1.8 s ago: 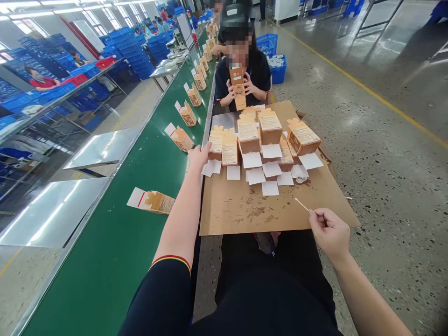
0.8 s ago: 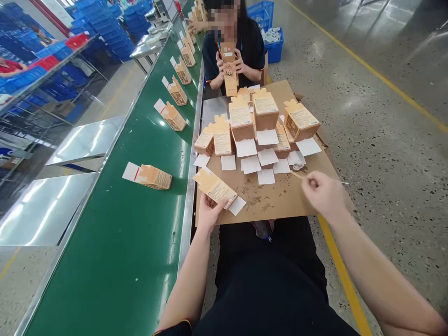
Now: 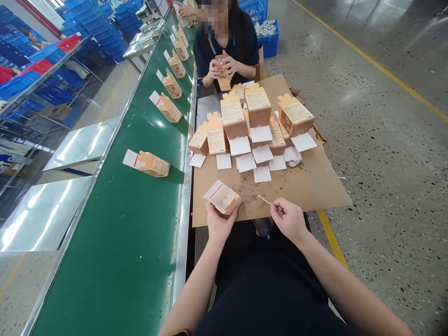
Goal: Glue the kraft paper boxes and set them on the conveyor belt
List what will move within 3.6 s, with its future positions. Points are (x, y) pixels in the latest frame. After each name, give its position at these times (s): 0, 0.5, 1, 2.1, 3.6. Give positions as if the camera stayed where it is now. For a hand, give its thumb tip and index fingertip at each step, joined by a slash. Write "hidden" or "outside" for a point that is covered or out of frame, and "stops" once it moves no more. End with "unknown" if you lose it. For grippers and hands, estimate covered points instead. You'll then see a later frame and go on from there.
thin glue swab: (265, 200) (271, 203) (299, 196) (312, 165) (300, 160)
kraft paper box: (224, 199) (167, 204) (153, 121) stops
kraft paper box: hidden hidden (199, 126) (174, 152) (222, 191)
left hand: (237, 208)/(218, 200) (193, 205)/(169, 204) (157, 212)/(138, 219) (183, 162)/(180, 154) (234, 205)/(221, 190)
right hand: (272, 204)/(278, 215) (277, 207)/(282, 218) (304, 199)/(308, 211) (318, 170)/(325, 181) (308, 162)/(311, 167)

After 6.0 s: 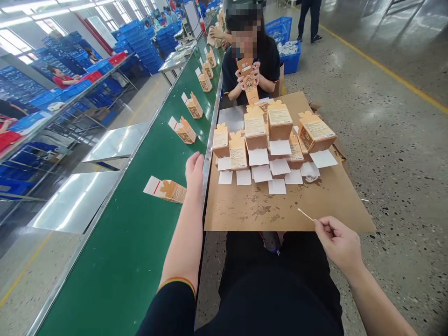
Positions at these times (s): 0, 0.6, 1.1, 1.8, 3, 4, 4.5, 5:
thin glue swab: (306, 215) (321, 175) (312, 175) (254, 222) (279, 214) (313, 178) (317, 178) (250, 220)
kraft paper box: (221, 140) (195, 179) (228, 196) (233, 198) (156, 209) (178, 166) stops
kraft paper box: hidden hidden hidden hidden (220, 141) (196, 148) (222, 196) (229, 195)
left hand: (202, 158)/(200, 157) (201, 186)/(194, 174) (233, 205)/(224, 193) (239, 207)/(224, 194) (169, 207)/(144, 213) (197, 160)/(195, 158) (230, 205)/(219, 190) (237, 205)/(223, 193)
right hand: (313, 220)/(319, 233) (329, 179)/(336, 188) (316, 179)/(322, 184) (258, 226)/(262, 236) (287, 219)/(292, 232) (318, 183)/(324, 191) (321, 182)/(327, 191) (255, 222)/(258, 230)

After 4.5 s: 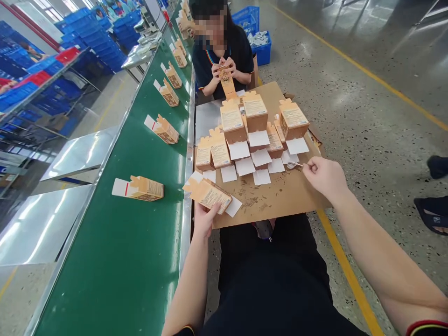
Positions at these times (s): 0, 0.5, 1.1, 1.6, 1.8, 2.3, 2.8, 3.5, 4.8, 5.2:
thin glue swab: (298, 164) (241, 213) (263, 208) (272, 206) (274, 200) (294, 190) (294, 163) (297, 164) (274, 205) (278, 196)
kraft paper box: (209, 194) (216, 193) (224, 200) (175, 210) (143, 218) (157, 156) stops
kraft paper box: hidden hidden hidden (201, 138) (201, 138) (201, 138) (176, 142) (222, 191) (212, 200) (147, 212)
left hand: (219, 202)/(206, 190) (227, 201)/(211, 191) (234, 211)/(216, 202) (196, 209)/(173, 207) (168, 214)/(141, 219) (171, 161)/(168, 159) (181, 152)/(178, 151) (232, 200)/(219, 191) (222, 205)/(202, 202) (167, 214)/(138, 221)
right hand: (302, 168)/(308, 175) (246, 215)/(250, 222) (271, 212)/(277, 223) (278, 210)/(285, 222) (280, 203)/(289, 214) (301, 194)/(307, 205) (298, 168)/(303, 173) (298, 166)/(306, 174) (281, 209)/(289, 221) (284, 199)/(292, 211)

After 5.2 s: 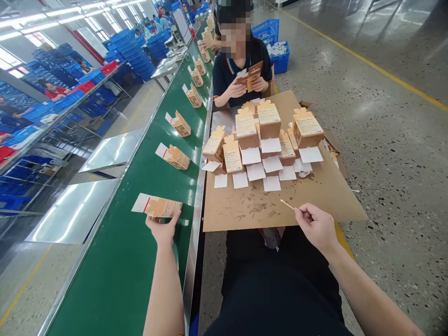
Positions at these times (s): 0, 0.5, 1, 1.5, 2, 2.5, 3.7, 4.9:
thin glue swab: (288, 204) (307, 209) (307, 175) (313, 174) (255, 221) (281, 214) (311, 195) (252, 223)
kraft paper box: (162, 207) (187, 116) stops
kraft paper box: (214, 145) (214, 145) (191, 169) (229, 198) (232, 195) (239, 206) (181, 150) (181, 150)
kraft paper box: hidden hidden hidden hidden hidden (207, 152) (209, 151) (226, 198)
left hand: (178, 211)/(153, 215) (203, 144)/(202, 147) (189, 177)/(191, 172) (237, 207)/(227, 196) (242, 208)/(227, 197) (248, 216)/(236, 203) (202, 152)/(205, 154) (233, 210)/(224, 197)
right hand: (294, 208)/(302, 221) (315, 214)/(321, 228) (313, 178)/(319, 185) (317, 180)/(323, 187) (261, 223)/(267, 231) (288, 220)/(296, 231) (317, 201)/(324, 215) (258, 226)/(263, 235)

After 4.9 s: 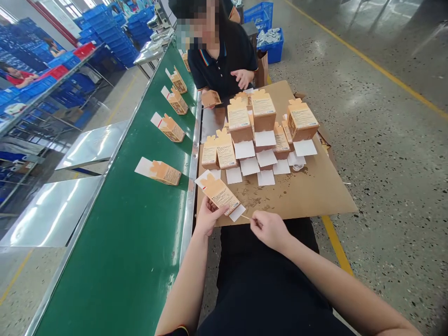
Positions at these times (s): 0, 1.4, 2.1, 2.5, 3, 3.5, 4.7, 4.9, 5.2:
thin glue swab: (246, 217) (280, 198) (303, 199) (307, 199) (312, 194) (306, 169) (249, 207) (258, 204) (269, 208)
kraft paper box: (220, 193) (153, 208) (172, 144) stops
kraft paper box: (225, 149) (225, 149) (225, 149) (225, 159) (234, 179) (226, 199) (218, 190) (226, 195) (229, 198)
left hand: (228, 205)/(218, 192) (174, 208)/(149, 209) (209, 153)/(200, 152) (228, 180)/(220, 167) (242, 204)/(232, 182) (227, 208)/(222, 197) (229, 198)/(215, 188) (237, 203)/(220, 193) (239, 207)/(221, 197)
right hand: (253, 220)/(258, 228) (285, 202)/(294, 214) (309, 201)/(314, 215) (314, 203)/(320, 217) (319, 200)/(323, 212) (311, 171)/(318, 178) (255, 210)/(259, 217) (264, 208)/(270, 217) (276, 212)/(282, 223)

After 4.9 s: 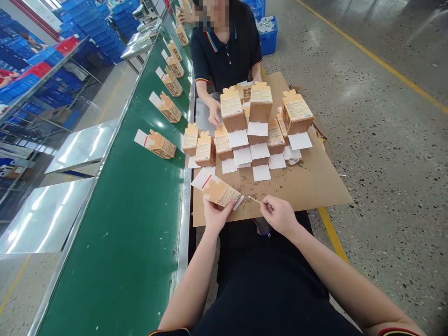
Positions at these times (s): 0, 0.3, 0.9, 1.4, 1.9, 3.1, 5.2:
thin glue swab: (255, 200) (266, 203) (277, 195) (300, 187) (308, 168) (240, 201) (294, 189)
kraft paper box: (221, 192) (225, 195) (148, 206) (152, 191) stops
kraft paper box: (204, 149) (204, 149) (204, 149) (204, 149) (211, 176) (211, 184) (153, 192)
left hand: (234, 200)/(216, 190) (236, 203)/(218, 194) (166, 204)/(144, 204) (190, 168)/(186, 168) (207, 186)/(202, 188) (225, 193)/(212, 185) (198, 154)/(200, 157)
right hand: (262, 203)/(267, 212) (273, 207)/(279, 217) (284, 198)/(290, 210) (309, 191)/(314, 204) (315, 173)/(322, 184) (246, 202)/(250, 209) (301, 192)/(306, 205)

